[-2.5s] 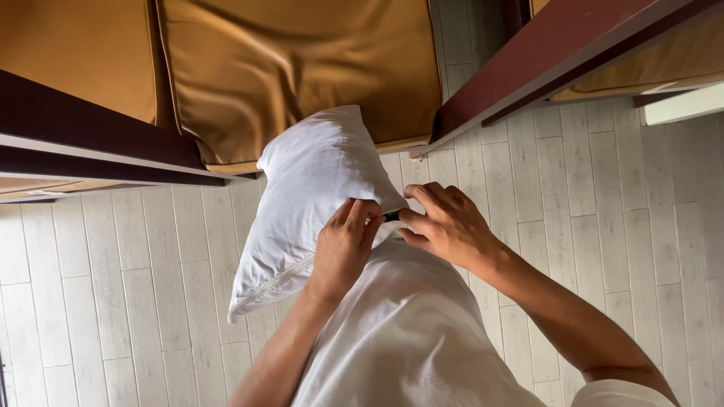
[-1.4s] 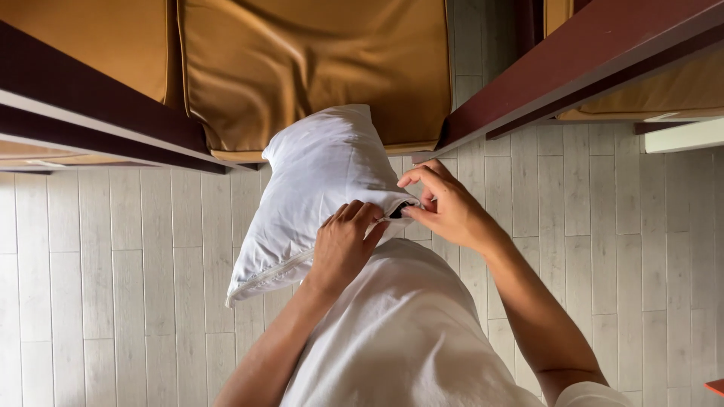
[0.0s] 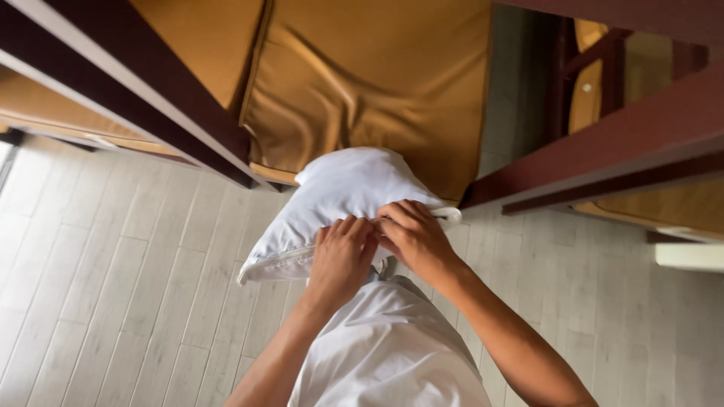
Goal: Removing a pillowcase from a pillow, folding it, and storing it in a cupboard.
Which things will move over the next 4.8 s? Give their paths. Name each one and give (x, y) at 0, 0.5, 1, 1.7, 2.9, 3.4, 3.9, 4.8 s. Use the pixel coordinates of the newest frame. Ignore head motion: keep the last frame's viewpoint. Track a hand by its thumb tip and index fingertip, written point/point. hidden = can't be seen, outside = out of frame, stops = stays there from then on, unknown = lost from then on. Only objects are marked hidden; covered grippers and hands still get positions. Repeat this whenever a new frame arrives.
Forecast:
white pillowcase: (345, 203) (316, 180) (301, 175) (283, 184) (286, 183) (277, 181) stops
navy pillow with star and Zzz print: hidden hidden hidden hidden hidden (350, 226) (317, 223) (297, 229)
left hand: (375, 239)/(371, 233) (300, 210)/(294, 211) (286, 211)/(283, 204) (221, 216)/(211, 209) (272, 218)/(264, 212) (223, 219)/(222, 218) (206, 218)/(201, 216) (216, 204)/(228, 210)
right hand: (377, 240)/(378, 227) (352, 208)/(347, 196) (303, 213)/(303, 205) (304, 223)/(289, 202) (286, 221)/(284, 208) (276, 225)/(278, 212) (244, 218)/(242, 208) (222, 233)/(223, 200)

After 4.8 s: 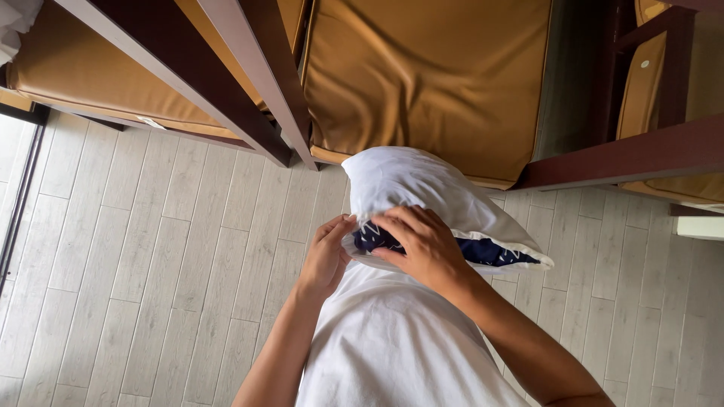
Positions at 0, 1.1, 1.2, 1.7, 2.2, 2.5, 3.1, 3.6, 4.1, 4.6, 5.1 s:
white pillowcase: (421, 194) (431, 195) (436, 193) (392, 197) (375, 201) (359, 198) (336, 210) (371, 204) (370, 198) (336, 214) (423, 202)
navy pillow with star and Zzz print: (452, 245) (387, 236) (388, 235) (373, 251) (346, 263) (335, 268) (417, 231) (465, 233) (430, 255) (417, 260) (482, 300)
left hand: (349, 218)/(361, 224) (466, 264)/(469, 227) (470, 262)/(470, 222) (453, 245)/(432, 238) (451, 259)/(447, 237) (442, 270)/(442, 244) (319, 237)/(326, 226) (367, 230)/(375, 234) (398, 220)/(392, 212) (372, 212)/(377, 232) (410, 282)/(409, 275)
right hand: (375, 252)/(376, 219) (506, 255)/(500, 246) (503, 252)/(492, 245) (472, 229)/(469, 216) (362, 273)/(348, 254) (342, 281)/(315, 262) (369, 249)/(346, 240) (396, 257)/(404, 234) (364, 330)/(342, 309) (465, 203)/(526, 191) (529, 265)/(538, 246)

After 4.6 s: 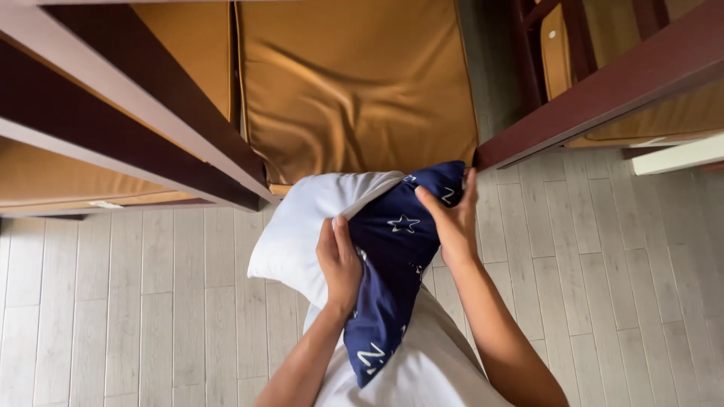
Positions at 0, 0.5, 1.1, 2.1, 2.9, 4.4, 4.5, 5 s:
white pillowcase: (305, 226) (385, 199) (491, 334) (389, 363) (476, 314) (386, 336) (384, 341) (381, 351)
navy pillow with star and Zzz print: (393, 254) (457, 273) outside (471, 395) outside outside outside (474, 374)
left hand: (338, 217)/(348, 236) (391, 277)/(389, 271) (513, 362)/(505, 340) (436, 311)/(438, 312) (436, 337)/(443, 348) (439, 333)/(413, 330) (449, 341)/(426, 331) (442, 334)/(428, 320)
right hand: (421, 190)/(473, 168) (489, 229)/(490, 210) outside outside/(621, 392) outside outside outside (539, 349)/(534, 328)

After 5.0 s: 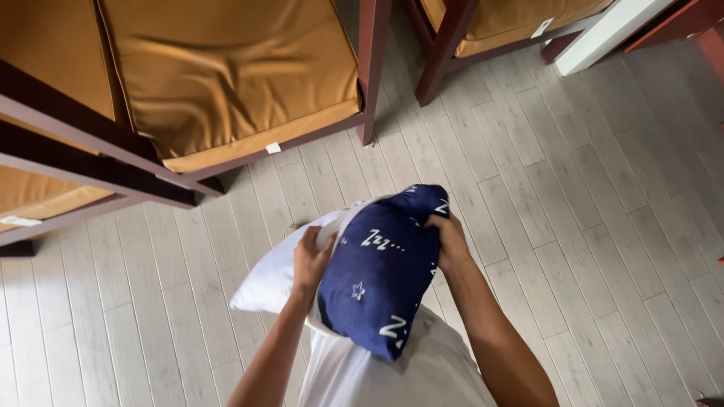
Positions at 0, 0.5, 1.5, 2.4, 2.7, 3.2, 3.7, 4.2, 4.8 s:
white pillowcase: (283, 271) (324, 163) (272, 266) (286, 257) (317, 243) (339, 209) (321, 226) (321, 272) (321, 288)
navy pillow with star and Zzz print: (379, 266) (404, 236) (379, 288) (417, 247) (457, 283) (444, 280) (442, 267) (463, 260) (454, 288)
left hand: (338, 239)/(327, 234) (321, 238)/(334, 233) (286, 234)/(302, 231) (335, 235)/(339, 229) (386, 291)/(387, 284) (307, 236)/(311, 227) (322, 218)/(305, 208) (357, 260)/(363, 256) (363, 296)/(365, 290)
right hand: (427, 222)/(425, 207) (409, 212)/(380, 194) (404, 294)/(374, 289) (483, 310)/(434, 305) (423, 230)/(443, 182) (402, 254)/(413, 223) (414, 291)/(415, 291) (455, 312)/(454, 280) (399, 219)/(401, 220)

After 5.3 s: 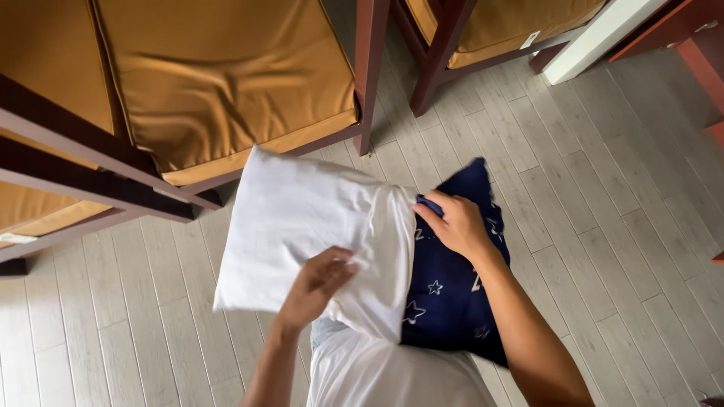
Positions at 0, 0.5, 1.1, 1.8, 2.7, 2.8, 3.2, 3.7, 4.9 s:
white pillowcase: (317, 237) (317, 247) (303, 273) (303, 263) (328, 277) (326, 273) (273, 215) (284, 241) (308, 280)
navy pillow with star and Zzz print: (452, 277) (457, 267) (442, 274) (446, 279) (463, 279) (468, 274) (450, 236) (433, 269) (449, 267)
left hand: (352, 270)/(356, 259) (350, 245)/(347, 223) (357, 234)/(338, 235) (319, 273)/(331, 267) (342, 238)/(346, 237) (344, 229)/(355, 227) (371, 347)/(386, 323) (274, 248)/(277, 240) (315, 229)/(333, 232)
right hand: (413, 209)/(420, 206) (391, 289)/(411, 284) (401, 329)/(404, 317) (414, 259)/(413, 252) (416, 332)/(403, 309) (429, 317)/(418, 298) (436, 181)/(432, 167) (390, 259)/(416, 251) (431, 295)/(453, 289)

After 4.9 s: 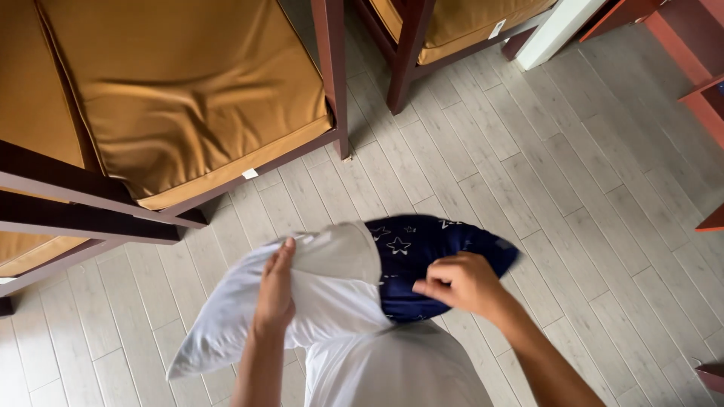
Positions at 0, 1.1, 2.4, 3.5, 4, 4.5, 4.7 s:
white pillowcase: (292, 294) (262, 264) (326, 307) outside outside outside outside
navy pillow with star and Zzz print: (430, 266) (406, 276) (459, 287) (391, 335) outside outside outside
left hand: (293, 241)/(314, 242) (211, 243)/(201, 232) (343, 277)/(331, 278) outside outside outside outside
right hand: (415, 295)/(436, 287) (374, 258)/(385, 245) (438, 344)/(449, 325) (295, 307)/(302, 296) (281, 406)/(280, 379) outside outside

